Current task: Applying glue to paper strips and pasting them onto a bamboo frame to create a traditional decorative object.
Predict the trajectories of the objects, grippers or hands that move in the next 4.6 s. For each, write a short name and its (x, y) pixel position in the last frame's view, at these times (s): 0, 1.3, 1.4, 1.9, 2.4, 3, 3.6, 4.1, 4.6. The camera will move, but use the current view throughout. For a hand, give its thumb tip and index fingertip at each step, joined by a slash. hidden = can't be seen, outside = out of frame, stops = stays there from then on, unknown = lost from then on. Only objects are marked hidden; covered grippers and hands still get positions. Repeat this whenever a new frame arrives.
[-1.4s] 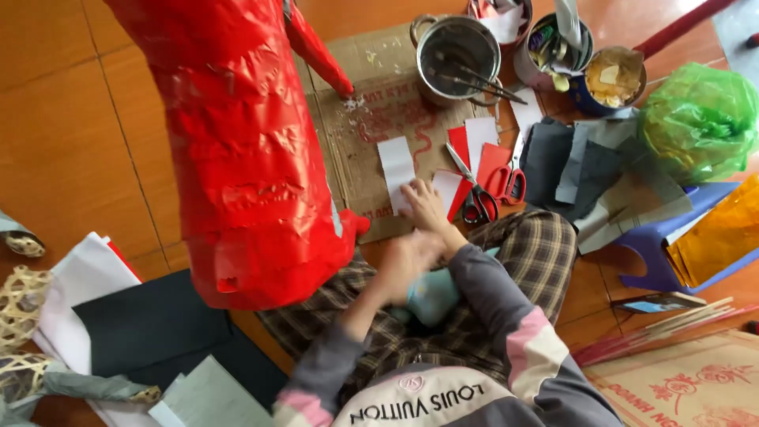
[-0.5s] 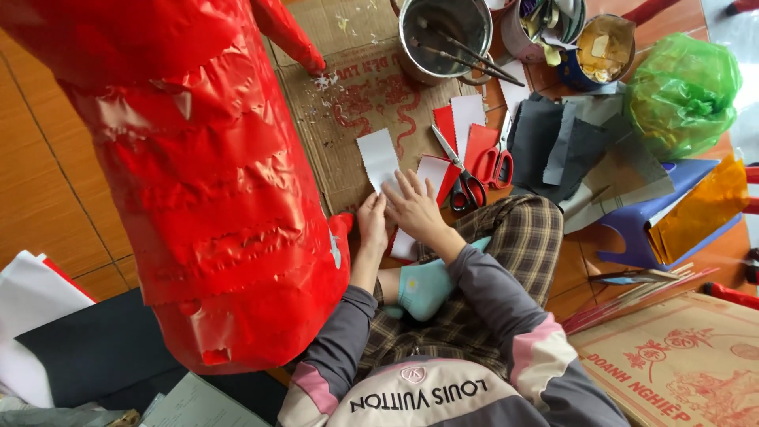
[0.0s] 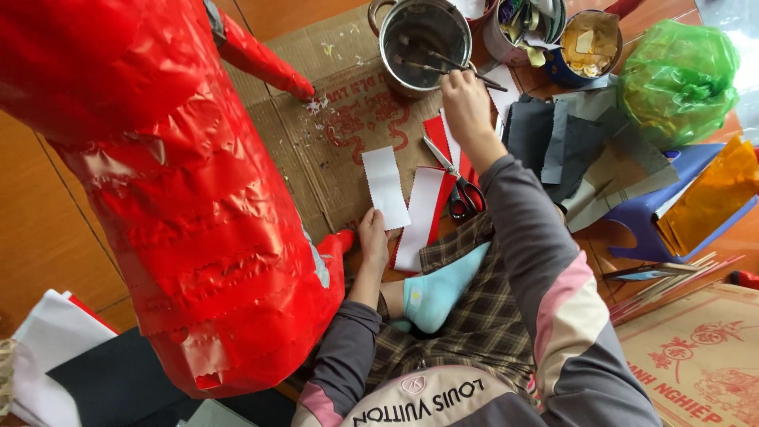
red and white paper strip: (385, 187) (376, 188) (376, 189) (386, 186) (381, 187) (383, 191) (383, 190) (406, 192) (421, 284)
thin glue brush: (432, 69) (391, 184) (382, 182) (413, 228) (424, 225) (407, 189) (382, 181) (438, 83) (455, 103)
left hand: (379, 212)/(386, 213) (370, 204)/(370, 206) (372, 207)/(370, 208) (383, 210)/(384, 208) (379, 211)/(382, 210) (383, 215)/(384, 214) (388, 233)/(388, 220) (398, 210)/(402, 208) (384, 371)/(378, 366)
right hand: (455, 95)/(447, 82) (426, 205)/(405, 197) (416, 205)/(393, 194) (443, 258)/(428, 243) (459, 260)/(442, 240) (436, 222)/(420, 202) (410, 211)/(395, 196) (454, 112)/(446, 86) (440, 217)/(441, 214)

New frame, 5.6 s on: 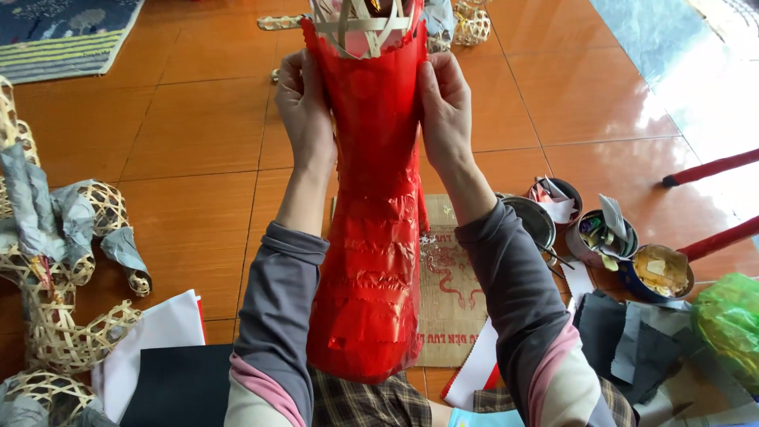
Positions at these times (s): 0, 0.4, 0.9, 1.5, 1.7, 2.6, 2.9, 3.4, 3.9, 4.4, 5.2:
short red and white paper piece: (546, 317) (546, 317) (546, 317) (546, 317) (546, 317) (546, 317) (545, 319) (551, 332) (582, 294) (552, 320) (531, 314)
left hand: (305, 54)/(322, 63) (322, 51)/(329, 61) (337, 58)/(327, 42) (309, 61)/(348, 26) (309, 61)/(352, 31) (482, 361)/(481, 356) (464, 356)/(469, 354) (469, 355)/(473, 355) (469, 363)/(470, 360) (473, 368)/(476, 365) (470, 372)/(471, 371)
right hand: (426, 64)/(421, 78) (421, 65)/(416, 79) (414, 75)/(406, 65) (398, 76)/(412, 32) (402, 72)/(409, 33) (491, 354)/(486, 347) (552, 324)/(554, 320) (561, 326)/(558, 318) (582, 321)/(584, 315) (556, 327)/(577, 333) (556, 314)/(552, 319)

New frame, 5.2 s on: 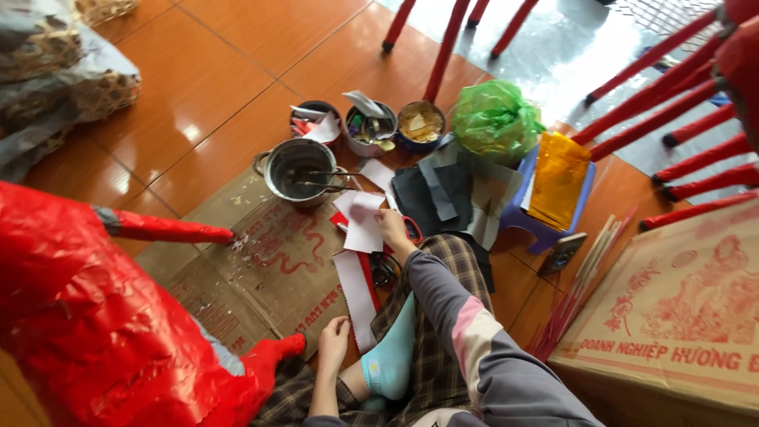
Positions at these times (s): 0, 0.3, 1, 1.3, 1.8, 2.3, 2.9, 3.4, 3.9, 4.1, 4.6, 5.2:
red and white paper strip: (365, 211) (380, 196) (334, 296) (317, 290) (317, 288) (314, 284) (310, 284) (310, 283) (311, 286) (311, 287) (309, 286) (303, 285)
thin glue brush: (323, 186) (323, 186) (323, 186) (302, 183) (295, 192) (318, 274) (343, 300) (359, 320) (327, 279) (305, 280) (321, 265) (327, 279)
short red and white paper piece: (363, 231) (348, 213) stops
left hand: (346, 322)/(349, 319) (333, 315)/(328, 301) (330, 305)/(328, 300) (320, 311)/(315, 307) (317, 307)/(317, 307) (314, 301)/(316, 295) (316, 300)/(322, 300) (314, 302)/(316, 304) (314, 304)/(319, 304) (313, 302)/(318, 306) (310, 298)/(316, 303) (315, 321)/(308, 302)
right hand: (376, 217)/(378, 222) (379, 217)/(380, 218) (325, 284)/(330, 287) (310, 189)/(304, 185) (314, 204)/(303, 198) (336, 283)/(324, 279) (372, 315)/(349, 304) (389, 331)/(372, 323) (357, 300)/(335, 287) (336, 298)/(313, 285) (352, 286)/(332, 276) (362, 293)/(338, 286)

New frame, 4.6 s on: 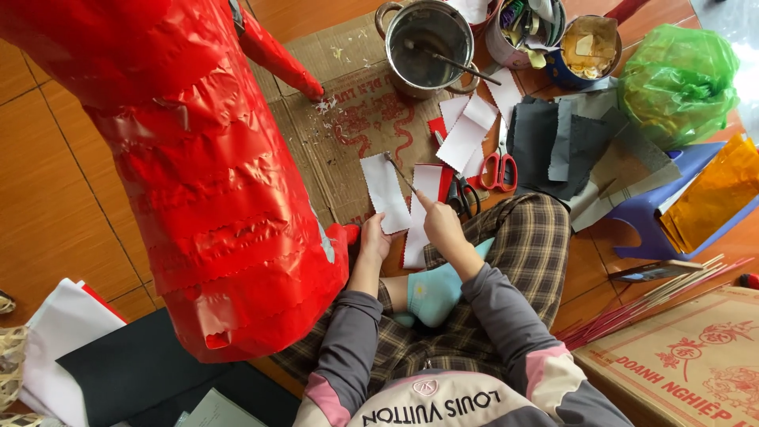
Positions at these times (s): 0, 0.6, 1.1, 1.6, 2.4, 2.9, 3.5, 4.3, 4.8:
red and white paper strip: (385, 192) (384, 191) (384, 190) (394, 184) (366, 256) hidden hidden hidden hidden
thin glue brush: (403, 176) (407, 195) (380, 178) (445, 98) hidden hidden hidden hidden hidden
left hand: (385, 207)/(383, 211) (383, 232)/(382, 211) (383, 231)/(390, 218) (401, 201)/(401, 204) outside/(311, 411) unknown
right hand: (434, 215)/(417, 195) (446, 230)/(423, 210) (413, 209)/(393, 192) (448, 107)/(441, 102) (370, 178)/(363, 173) unknown

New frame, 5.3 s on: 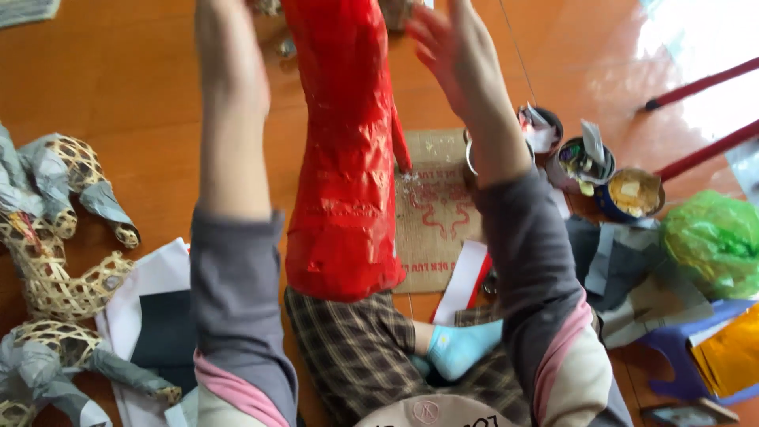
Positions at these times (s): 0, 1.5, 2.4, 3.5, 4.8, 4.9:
long red and white paper strip: (460, 282) (462, 272) (445, 252) (446, 251) (455, 230) (466, 225)
thin glue brush: hidden (500, 152) (460, 240) (469, 280) (507, 176) hidden
right hand: outside (516, 184)/(514, 182) (479, 272)/(470, 260) (493, 322)/(484, 299) (509, 202)/(505, 191) (498, 206)/(491, 178)

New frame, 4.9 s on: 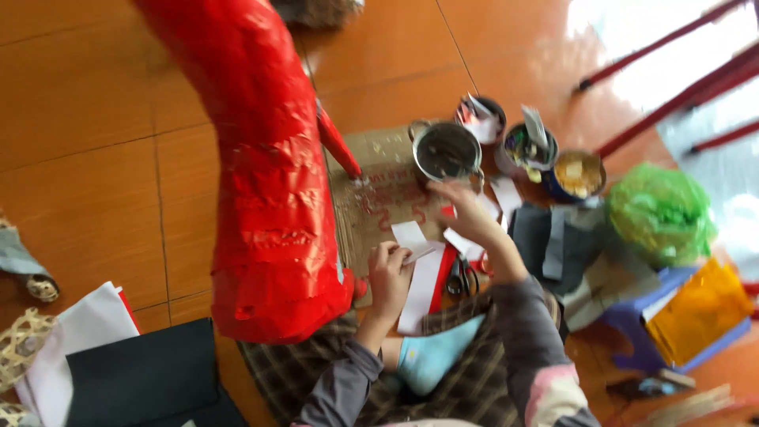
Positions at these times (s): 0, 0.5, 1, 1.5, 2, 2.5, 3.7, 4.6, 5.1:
long red and white paper strip: (412, 240) (365, 253) outside outside outside outside outside outside hidden
left hand: (409, 260)/(408, 258) (283, 313)/(278, 304) outside outside outside outside outside outside outside
right hand: (442, 215)/(431, 187) (416, 212)/(409, 206) outside outside outside outside outside outside (361, 141)/(347, 134)

